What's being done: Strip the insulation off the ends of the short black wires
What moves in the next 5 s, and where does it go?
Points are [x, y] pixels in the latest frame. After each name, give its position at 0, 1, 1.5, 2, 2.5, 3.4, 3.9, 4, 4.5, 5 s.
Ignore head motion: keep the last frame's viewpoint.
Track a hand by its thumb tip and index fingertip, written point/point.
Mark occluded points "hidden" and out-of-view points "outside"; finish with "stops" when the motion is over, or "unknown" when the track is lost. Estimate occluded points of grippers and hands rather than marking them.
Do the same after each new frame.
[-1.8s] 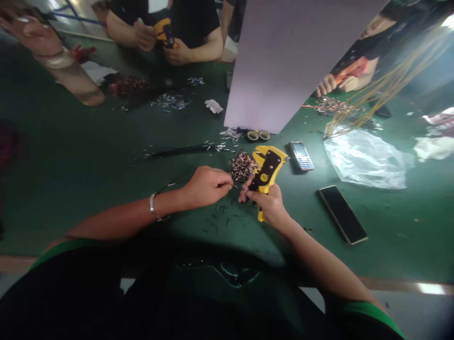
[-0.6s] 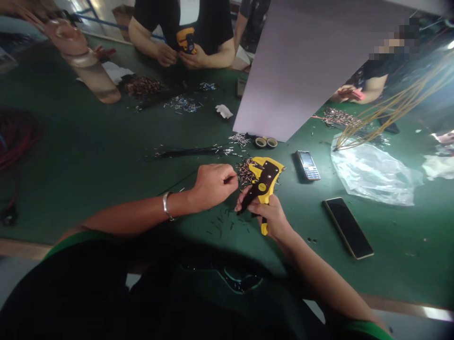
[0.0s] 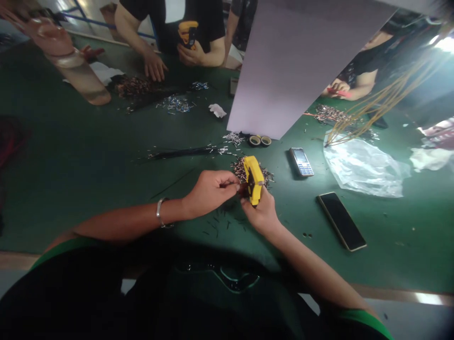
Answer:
yellow and black wire stripper: [254, 179] [242, 188] [241, 187] [257, 177] [259, 182] [254, 190] [249, 191] [248, 191] [249, 188] [251, 183]
short black wire: [239, 186] hidden hidden [238, 177] [231, 171] [231, 173] [229, 174] [229, 173] [229, 172] [225, 170]
left hand: [236, 185]/[240, 189] [240, 193]/[240, 198] [238, 195]/[237, 199] [235, 179]/[239, 179] [229, 170]/[230, 171] [230, 176]/[230, 180] [226, 172]/[228, 174] [226, 172]/[228, 174] [227, 172]/[229, 174] [225, 170]/[225, 172]
right hand: [243, 201]/[244, 189] [246, 199]/[246, 189] [247, 199]/[246, 195] [247, 192]/[250, 190] [251, 207]/[246, 198] [243, 211]/[244, 207] [238, 210]/[242, 207] [237, 209]/[242, 207] [237, 205]/[243, 204] [239, 203]/[244, 200]

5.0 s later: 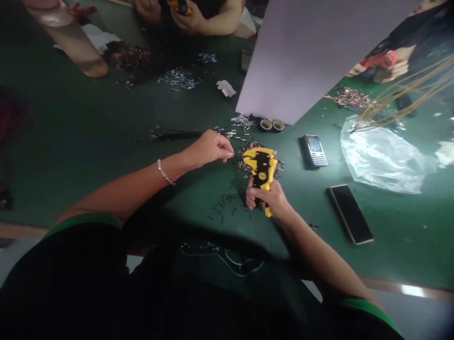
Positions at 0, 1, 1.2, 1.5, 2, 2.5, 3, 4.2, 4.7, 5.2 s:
yellow and black wire stripper: [263, 171] [283, 169] [281, 168] [280, 167] [281, 166] [268, 165] [292, 152] [251, 165] [252, 168] [251, 169]
short black wire: hidden hidden hidden hidden hidden [253, 187] [243, 151] hidden hidden hidden
left hand: [235, 155]/[235, 158] [244, 178]/[245, 185] [246, 178]/[244, 184] [246, 182]/[240, 188] [249, 181]/[243, 189] [247, 186]/[243, 192] [240, 150]/[238, 152] [244, 165]/[244, 170] [249, 171]/[250, 175] [247, 174]/[253, 177]
right hand: [249, 191]/[253, 188] [260, 187]/[262, 181] [260, 186]/[263, 179] [262, 186]/[264, 182] [262, 186]/[264, 181] [259, 185]/[260, 177] [274, 173]/[278, 162] [246, 184]/[249, 168] [251, 184]/[256, 167] [251, 184]/[253, 175]

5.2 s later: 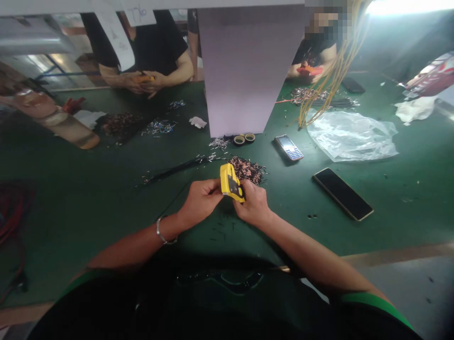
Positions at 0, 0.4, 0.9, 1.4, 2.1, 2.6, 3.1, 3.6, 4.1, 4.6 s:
yellow and black wire stripper: [232, 184] [233, 184] [232, 182] [240, 178] [236, 185] [236, 187] [234, 189] [232, 189] [228, 185] [250, 174]
left hand: [226, 190]/[233, 192] [226, 191]/[232, 194] [226, 188]/[228, 193] [210, 174]/[213, 172] [211, 176]/[216, 176] [209, 177]/[216, 177] [212, 176]/[216, 176] [213, 173]/[216, 174] [212, 172]/[213, 173] [218, 178]/[223, 181]
right hand: [237, 197]/[236, 189] [237, 196]/[237, 192] [236, 196]/[239, 195] [232, 199]/[232, 192] [229, 209]/[227, 204] [228, 209]/[228, 204] [224, 209]/[230, 206] [222, 207]/[229, 205] [224, 206]/[231, 201] [234, 195]/[235, 186]

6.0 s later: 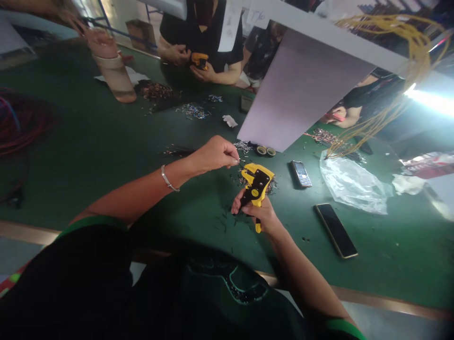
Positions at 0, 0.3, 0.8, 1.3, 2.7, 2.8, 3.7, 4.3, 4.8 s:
yellow and black wire stripper: [258, 188] [258, 188] [257, 189] [254, 189] [248, 183] [262, 185] [275, 181] [257, 182] [251, 184]
left hand: [236, 163]/[239, 166] [235, 163]/[237, 166] [234, 165]/[236, 168] [234, 166]/[236, 169] [230, 164]/[232, 166] [232, 166]/[234, 169] [243, 189]/[247, 192] [228, 176]/[230, 178] [211, 170]/[212, 171]
right hand: [242, 210]/[240, 199] [242, 209]/[240, 198] [240, 207]/[240, 201] [237, 205]/[241, 202] [238, 201]/[242, 196] [242, 198]/[244, 194] [253, 194]/[257, 188] [243, 199]/[246, 190] [239, 203]/[239, 187]

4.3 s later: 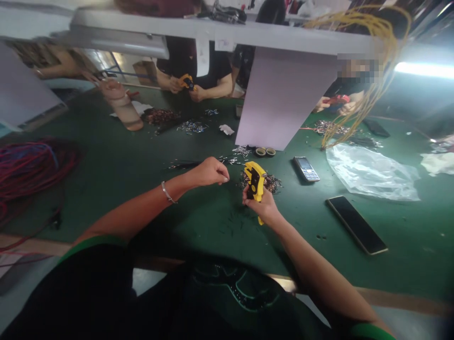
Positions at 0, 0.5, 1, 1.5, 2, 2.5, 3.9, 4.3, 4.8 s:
yellow and black wire stripper: [256, 183] [251, 186] [257, 189] [257, 195] [256, 197] [256, 199] [262, 190] [269, 185] [273, 187]
left hand: [226, 181]/[229, 183] [210, 177]/[211, 178] [218, 176]/[220, 179] [230, 178]/[233, 180] [230, 181]/[233, 182] [230, 182]/[234, 184] [228, 179]/[232, 182] [236, 192]/[238, 200] [238, 197]/[239, 206]
right hand: [244, 201]/[246, 192] [241, 205]/[239, 190] [247, 213]/[241, 197] [247, 219]/[239, 206] [244, 219]/[242, 212] [243, 218]/[244, 215] [248, 206]/[250, 203] [251, 202]/[252, 197] [252, 204]/[256, 198]

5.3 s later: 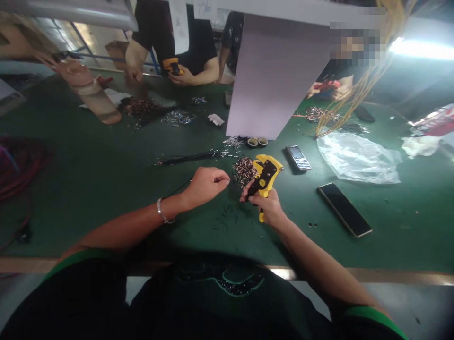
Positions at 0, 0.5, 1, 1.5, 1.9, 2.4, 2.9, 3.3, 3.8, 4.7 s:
yellow and black wire stripper: [265, 178] [266, 176] [259, 171] [249, 166] [244, 169] [254, 165] [248, 161] [227, 150] [230, 153] [223, 176]
left hand: [226, 181]/[229, 185] [225, 174]/[226, 173] [223, 167]/[223, 166] [225, 170]/[225, 168] [229, 169]/[230, 168] [229, 173]/[230, 167] [240, 209]/[245, 167] [213, 187]/[234, 164] [215, 178]/[233, 166] [207, 210]/[233, 194]
right hand: [248, 199]/[249, 190] [250, 198]/[248, 187] [247, 196]/[239, 180] [234, 188]/[230, 170] [231, 194]/[223, 176] [236, 179]/[237, 169] [232, 175]/[235, 169] [249, 172]/[246, 168] [265, 168]/[262, 169] [263, 181]/[257, 182]

